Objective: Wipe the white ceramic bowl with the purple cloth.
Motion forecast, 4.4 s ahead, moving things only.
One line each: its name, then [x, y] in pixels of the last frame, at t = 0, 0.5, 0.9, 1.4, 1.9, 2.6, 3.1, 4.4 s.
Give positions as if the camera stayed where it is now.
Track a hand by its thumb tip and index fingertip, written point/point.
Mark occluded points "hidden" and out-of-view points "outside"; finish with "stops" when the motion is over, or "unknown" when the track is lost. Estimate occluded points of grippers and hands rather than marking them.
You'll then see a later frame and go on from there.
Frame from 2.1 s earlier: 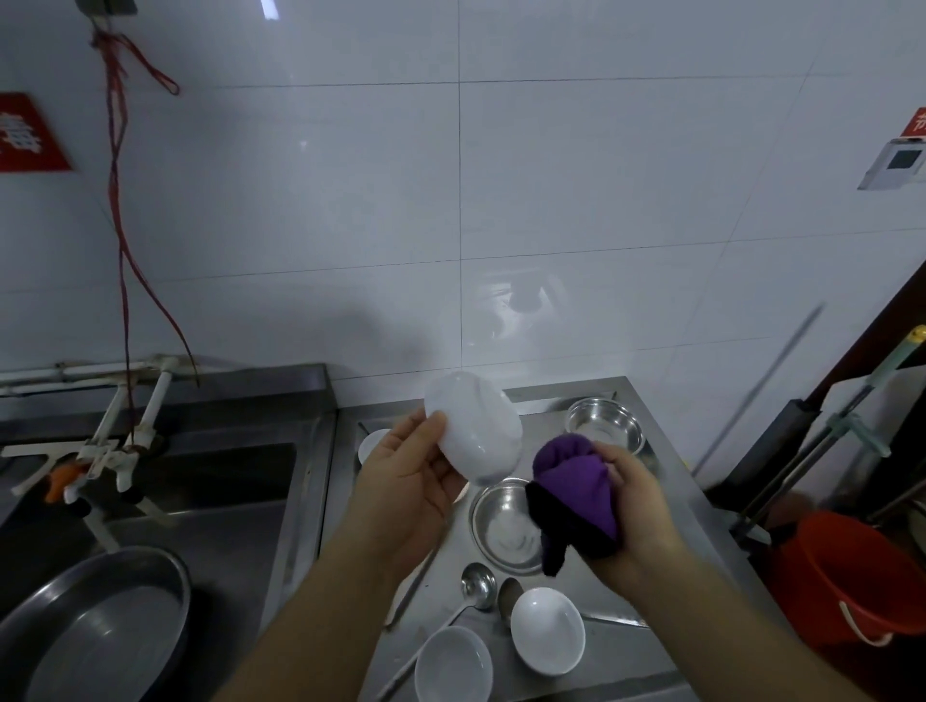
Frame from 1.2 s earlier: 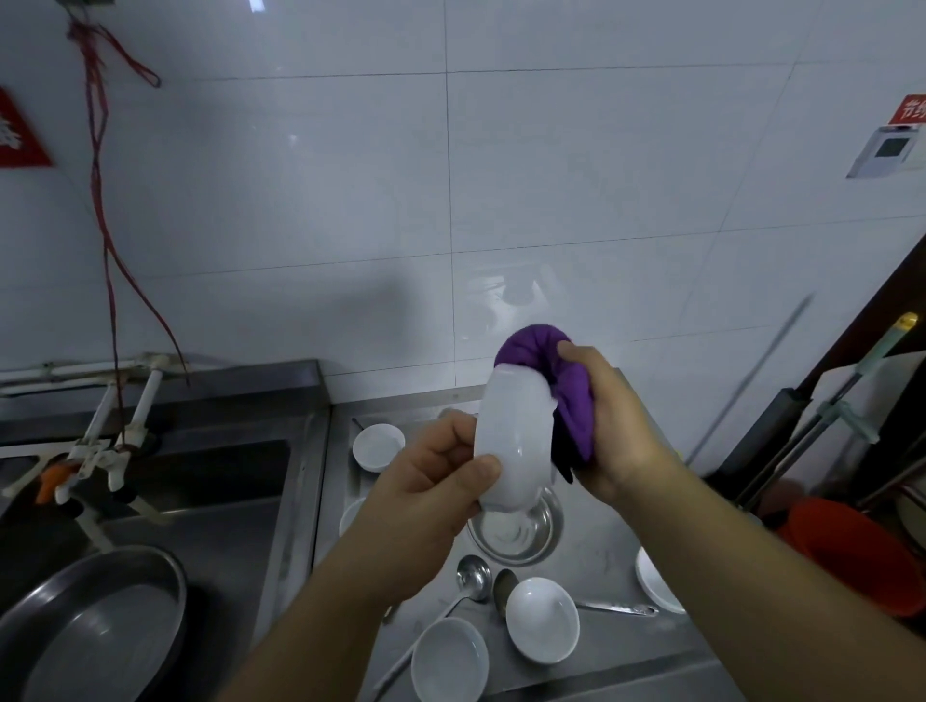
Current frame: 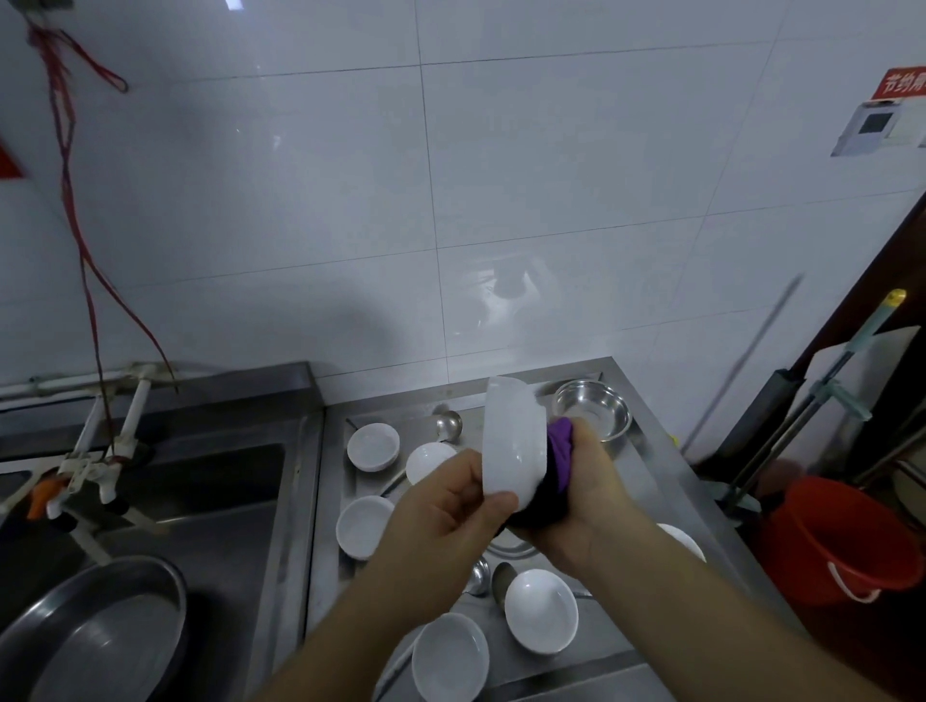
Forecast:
purple cloth: [554, 466] [556, 455] [550, 437] [566, 492] [613, 500] [703, 469] [677, 464] [709, 517]
white ceramic bowl: [514, 441] [514, 439] [497, 437] [510, 452] [560, 449] [643, 453] [638, 468] [627, 487]
left hand: [507, 492]/[524, 466] [509, 473]/[524, 454] [511, 481]/[499, 490] [516, 512]/[519, 498] [504, 447]/[516, 445] [610, 454]/[612, 449] [611, 474]/[609, 471] [647, 555]/[641, 556]
right hand: [534, 423]/[519, 444] [551, 409]/[526, 429] [538, 414]/[532, 407] [534, 435]/[529, 446] [600, 439]/[573, 445] [683, 450]/[684, 450] [666, 461]/[675, 462] [692, 512]/[705, 512]

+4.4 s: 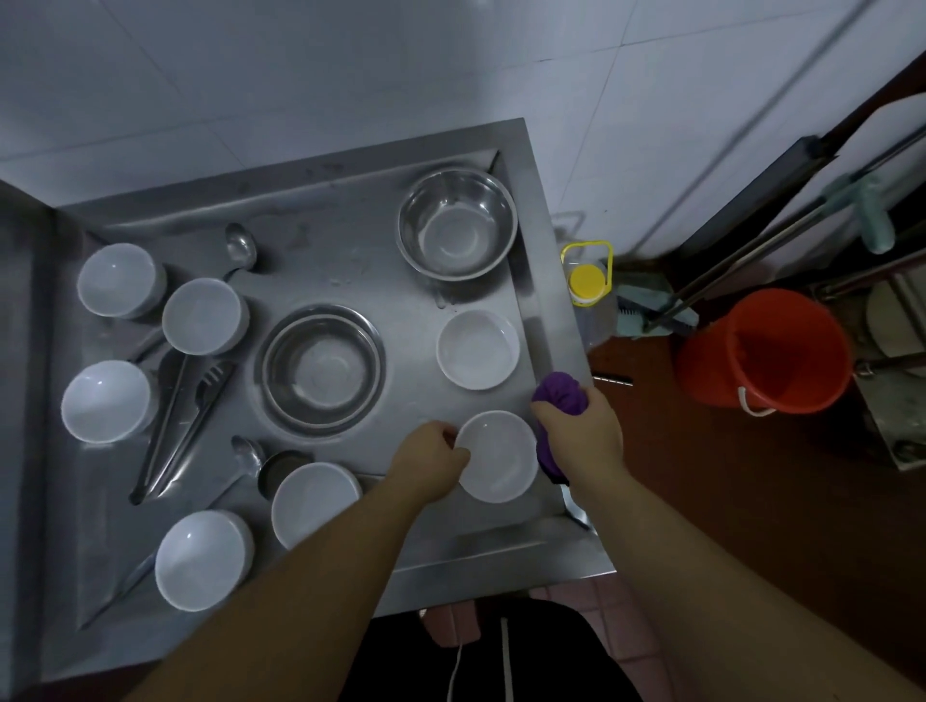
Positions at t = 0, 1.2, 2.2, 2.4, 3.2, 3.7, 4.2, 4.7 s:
purple cloth: [556, 415] outside outside outside outside outside outside outside
white ceramic bowl: [496, 456] outside outside outside outside outside outside outside
left hand: [462, 454]/[463, 447] outside outside unknown
right hand: [536, 407]/[554, 407] outside outside outside outside outside unknown

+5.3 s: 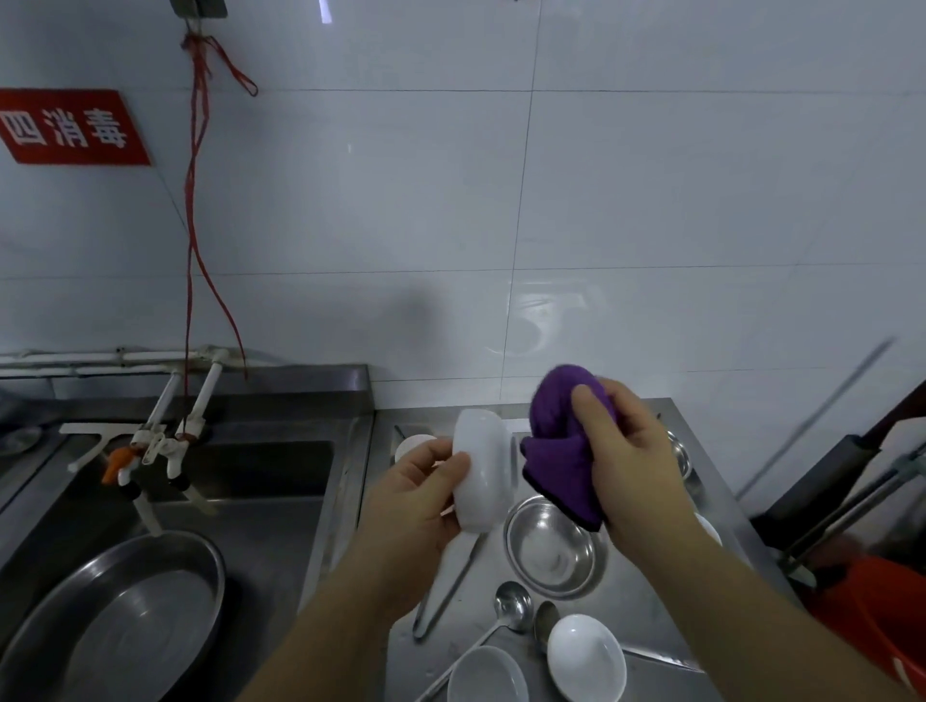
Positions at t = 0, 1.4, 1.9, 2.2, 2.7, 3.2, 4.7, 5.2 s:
purple cloth: [566, 441] [551, 449] [548, 451] [553, 472] [568, 467] [538, 465] [620, 549] [747, 556]
white ceramic bowl: [483, 469] [502, 439] [502, 446] [509, 449] [527, 447] [504, 421] [566, 486] [675, 517]
left hand: [464, 459]/[476, 448] [489, 479]/[509, 423] [499, 437]/[510, 413] [504, 456]/[509, 418] [524, 455]/[536, 429] [522, 448]/[540, 434] [509, 480]/[522, 479] [631, 500]/[644, 494]
right hand: [576, 388]/[566, 389] [532, 390]/[503, 406] [520, 408]/[502, 420] [526, 431]/[504, 440] [546, 428]/[528, 432] [536, 425]/[529, 412] [615, 475]/[596, 471] [720, 522]/[728, 518]

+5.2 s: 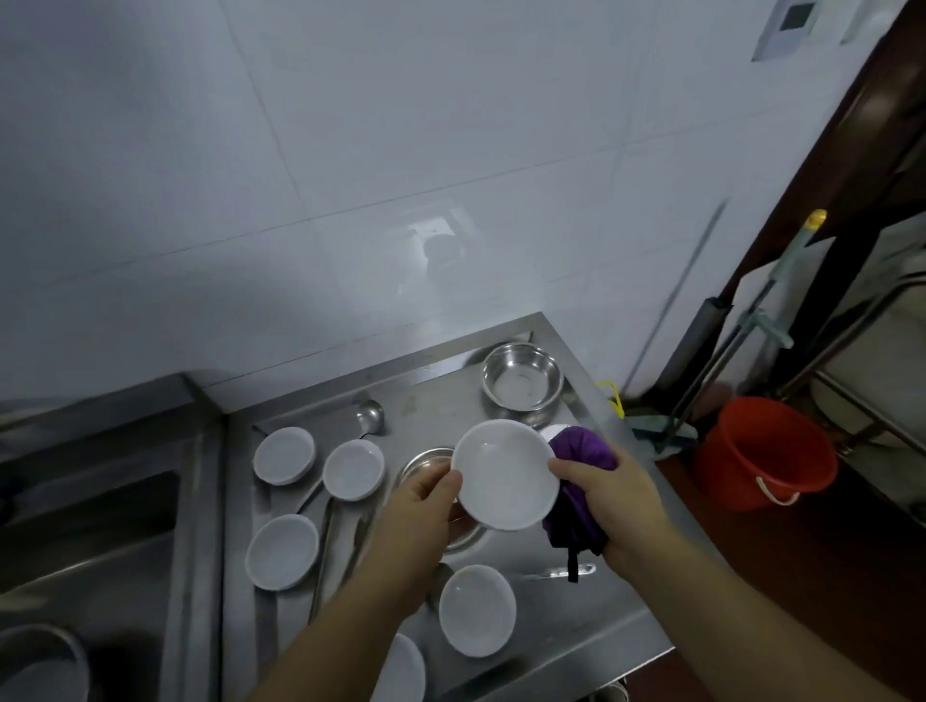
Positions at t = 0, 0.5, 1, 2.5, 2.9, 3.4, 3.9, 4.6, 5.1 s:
purple cloth: [577, 492] [686, 451] [651, 451] [627, 464] [581, 535] [521, 603] [518, 610] [489, 552] [338, 519]
white ceramic bowl: [505, 473] [619, 447] [599, 459] [562, 452] stops
white ceramic bowl: [477, 609] [477, 609] [477, 609] [477, 609] [478, 604] [477, 613] [478, 614] [441, 568] [334, 495]
left hand: [455, 471]/[468, 461] [585, 450]/[588, 445] [571, 459]/[569, 457] [539, 499]/[528, 495] [493, 605]/[480, 593] [454, 637]/[441, 626] [451, 634]/[446, 625] [422, 596]/[425, 589] [308, 513]/[344, 491]
right hand: [548, 465]/[559, 455] [662, 436]/[662, 425] [633, 449]/[641, 433] [614, 463]/[623, 455] [568, 536]/[576, 527] [504, 604]/[515, 594] [501, 604]/[506, 585] [488, 523]/[485, 515] [321, 518]/[328, 457]

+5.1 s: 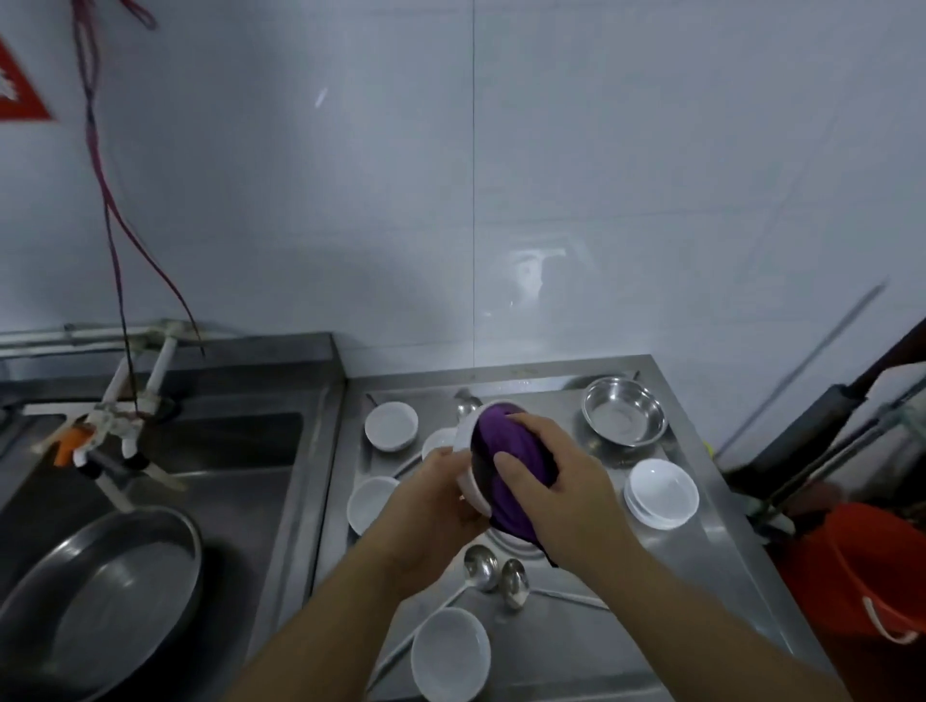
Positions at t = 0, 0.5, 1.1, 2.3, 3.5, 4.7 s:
purple cloth: [511, 463] [491, 447] [507, 507] [484, 505] [517, 504] [434, 411]
white ceramic bowl: [477, 456] [458, 461] [444, 439] [425, 434] [470, 436] [431, 491]
left hand: [479, 455]/[493, 452] [459, 427]/[506, 423] [441, 423]/[466, 403] [428, 423]/[442, 405] [401, 444]/[451, 454] [427, 473]/[440, 461]
right hand: [503, 456]/[506, 413] [482, 471]/[459, 422] [470, 441]/[468, 458] [442, 442]/[433, 448] [508, 399]/[471, 397] [415, 406]/[414, 361]

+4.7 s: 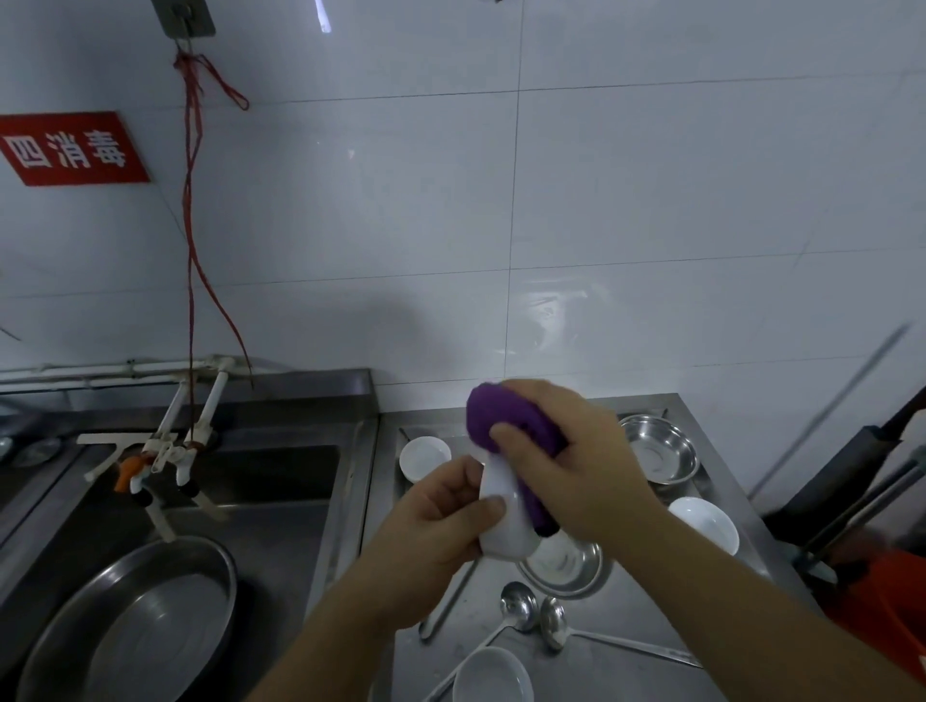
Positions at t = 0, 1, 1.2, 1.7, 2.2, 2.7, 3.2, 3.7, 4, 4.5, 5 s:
purple cloth: [512, 434] [583, 457] [585, 440] [585, 464] [554, 481] [542, 449] [560, 495] [587, 534] [640, 523] [763, 536] [821, 533]
white ceramic bowl: [506, 510] [526, 451] [526, 449] [549, 405] [517, 434] [503, 448] [502, 467] [530, 481] [573, 490] [688, 501] [757, 527]
left hand: [503, 493]/[509, 483] [507, 454]/[506, 416] [485, 427]/[513, 419] [543, 473]/[567, 432] [523, 451]/[541, 430] [514, 479]/[534, 468] [529, 523]/[525, 510] [476, 483]/[491, 476] [524, 484]/[544, 469] [642, 490]/[664, 479] [721, 523]/[714, 522]
right hand: [497, 429]/[493, 389] [563, 394]/[541, 405] [568, 382]/[546, 396] [562, 397]/[529, 407] [561, 424]/[539, 437] [540, 411]/[534, 387] [519, 449]/[534, 437] [569, 464]/[563, 457] [614, 483]/[631, 470] [736, 511]/[749, 501] [802, 531]/[808, 508]

